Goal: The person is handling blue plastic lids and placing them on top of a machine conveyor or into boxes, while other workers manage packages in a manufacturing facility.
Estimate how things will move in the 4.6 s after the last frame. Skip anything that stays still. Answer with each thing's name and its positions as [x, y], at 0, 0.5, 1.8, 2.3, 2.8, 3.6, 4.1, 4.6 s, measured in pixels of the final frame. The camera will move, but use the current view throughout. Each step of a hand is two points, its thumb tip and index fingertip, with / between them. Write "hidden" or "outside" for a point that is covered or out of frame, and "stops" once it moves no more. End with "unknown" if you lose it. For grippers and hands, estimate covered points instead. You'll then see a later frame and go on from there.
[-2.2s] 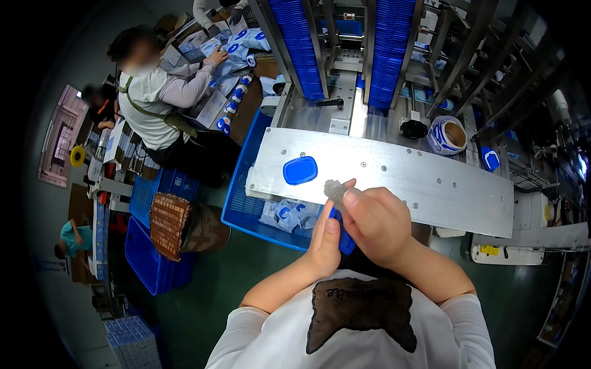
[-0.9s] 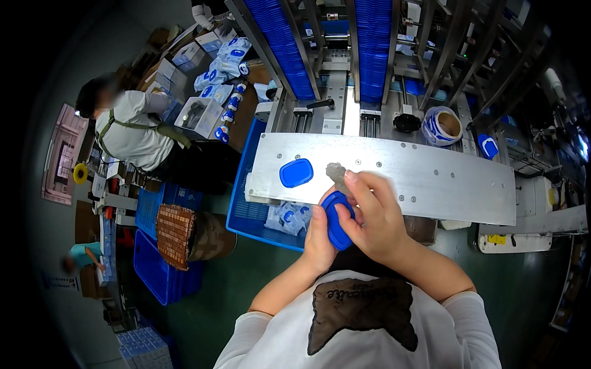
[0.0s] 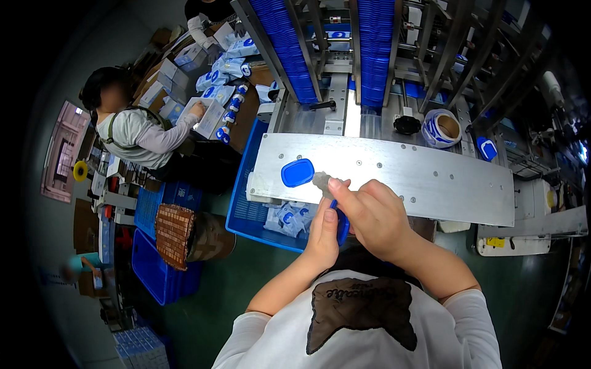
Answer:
blue plastic lid: [340, 224] [324, 206] [342, 219] [336, 214] [333, 211] [332, 213] [340, 224] [331, 218]
gray sticky wad: [321, 181] [335, 170] [363, 190] [355, 196] [364, 175] [361, 183] [354, 188] [346, 194]
left hand: [327, 208]/[345, 184] [293, 183]/[334, 172] [305, 189]/[359, 186] [310, 187]/[348, 181] [304, 184]/[351, 175] [304, 182]/[352, 178] [318, 195]/[357, 207] [298, 184]/[351, 193]
right hand: [344, 209]/[332, 181] [338, 221]/[345, 163] [355, 204]/[356, 183] [360, 207]/[359, 192] [368, 195]/[370, 182] [364, 196]/[363, 169] [349, 212]/[337, 193] [354, 198]/[350, 189]

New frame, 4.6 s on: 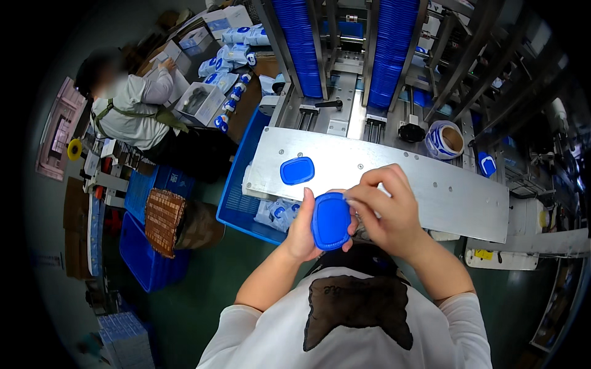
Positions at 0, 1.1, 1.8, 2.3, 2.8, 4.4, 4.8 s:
blue plastic lid: [331, 221] [336, 230] [335, 229] [335, 235] [328, 224] [326, 224] [326, 219]
gray sticky wad: [349, 199] [336, 205] hidden hidden [353, 197] [363, 183] [356, 191]
left hand: [299, 184]/[352, 198] [322, 203]/[353, 205] [309, 199]/[346, 199] [325, 211]/[351, 203] [300, 193]/[348, 199] [303, 189]/[350, 203] [300, 184]/[344, 199]
right hand: [356, 204]/[354, 195] [353, 204]/[348, 200] [367, 197]/[365, 187] [340, 212]/[337, 201] [360, 205]/[358, 197] [365, 195]/[362, 188] [357, 200]/[354, 189]

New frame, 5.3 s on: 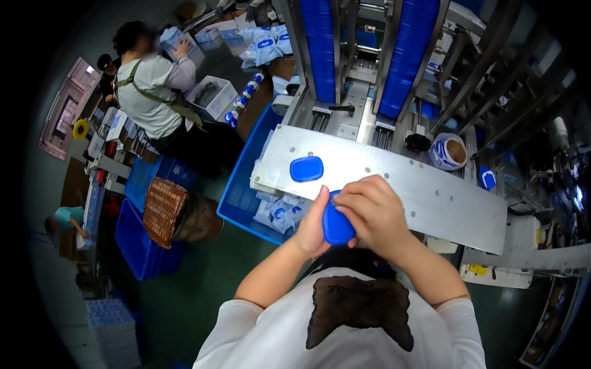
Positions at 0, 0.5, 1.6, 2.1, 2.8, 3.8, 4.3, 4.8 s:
gray sticky wad: [347, 201] [328, 213] [338, 215] [338, 214] [343, 212] [351, 207] [366, 203] [366, 195]
left hand: [317, 185]/[358, 202] [319, 181]/[360, 196] [319, 185]/[361, 200] [323, 184]/[363, 197] [322, 188]/[363, 200] [322, 191]/[362, 202] [316, 187]/[361, 205] [297, 178]/[355, 184]
right hand: [344, 211]/[342, 199] [342, 222]/[336, 211] [345, 224]/[343, 213] [343, 219]/[341, 212] [343, 219]/[344, 209] [348, 216]/[350, 205] [368, 207]/[370, 202] [367, 205]/[363, 195]

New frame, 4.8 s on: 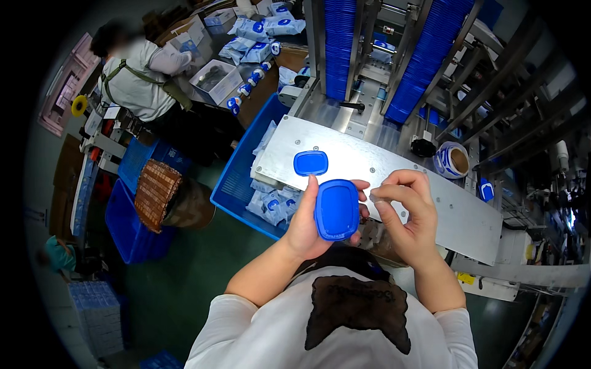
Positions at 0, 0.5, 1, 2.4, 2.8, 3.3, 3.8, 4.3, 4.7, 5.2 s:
blue plastic lid: [337, 209] [344, 210] [344, 231] [320, 217] [313, 222] [291, 222] [321, 281] [242, 327] [160, 342] [138, 328]
gray sticky wad: [377, 196] [358, 200] [363, 210] [343, 203] [345, 204] [309, 202] [233, 249] [173, 286] [142, 304] [130, 309]
left hand: [306, 172]/[364, 183] [314, 194]/[360, 175] [327, 205]/[374, 194] [291, 201]/[339, 168] [292, 206]/[332, 172] [273, 210]/[320, 175] [327, 275]/[350, 251] [234, 325]/[242, 302] [154, 343]/[150, 317] [132, 331]/[128, 301]
right hand: [377, 207]/[374, 196] [363, 209]/[363, 197] [374, 217]/[372, 206] [349, 213]/[348, 201] [354, 209]/[353, 199] [316, 212]/[312, 201] [322, 275]/[324, 272] [239, 317]/[242, 318] [144, 306]/[138, 301] [131, 322]/[124, 319]

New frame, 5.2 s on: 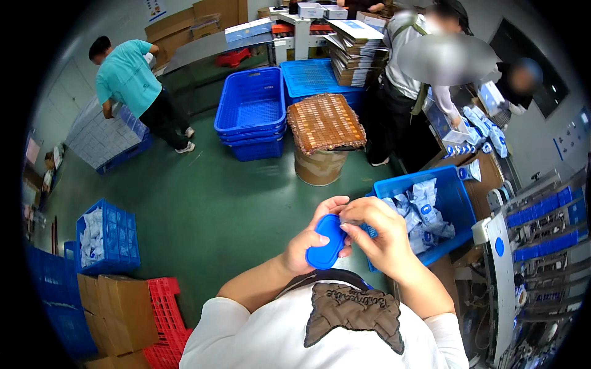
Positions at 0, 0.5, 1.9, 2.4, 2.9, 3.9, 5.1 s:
blue plastic lid: [326, 242] [301, 213] [327, 233] [348, 236] [310, 230] [329, 236] [325, 228]
gray sticky wad: [415, 231] [350, 209] hidden hidden [349, 201] [341, 214] [328, 206]
left hand: [324, 239]/[344, 199] [294, 211]/[304, 170] [340, 236]/[321, 184] [341, 207]/[348, 187] [266, 206]/[318, 179] [318, 218]/[331, 180] [310, 208]/[322, 171]
right hand: [346, 231]/[347, 219] [351, 218]/[353, 208] [334, 217]/[331, 207] [352, 216]/[355, 208] [354, 211]/[352, 200] [346, 224]/[344, 210] [342, 222]/[336, 207]

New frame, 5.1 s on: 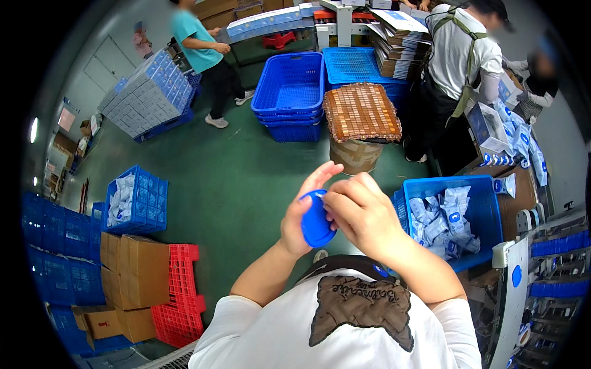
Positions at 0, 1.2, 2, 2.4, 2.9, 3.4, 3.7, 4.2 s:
blue plastic lid: [318, 219] [419, 211] [498, 232] [499, 230] [490, 266] [482, 285] [506, 297] [498, 305]
gray sticky wad: [322, 196] [487, 275] [532, 242] [526, 227] [516, 261] [506, 290] [517, 302] hidden
left hand: [302, 196]/[327, 161] [429, 189]/[446, 195] [514, 222]/[514, 217] [503, 228]/[502, 220] [499, 262]/[501, 258] [488, 286]/[493, 283] [502, 286]/[511, 283] [496, 281]/[507, 276]
right hand: [336, 216]/[329, 199] [487, 283]/[488, 266] [517, 269]/[530, 243] [510, 238]/[526, 228] [501, 269]/[518, 261] [491, 296]/[507, 291] [503, 311]/[520, 305] [506, 359]/[515, 368]

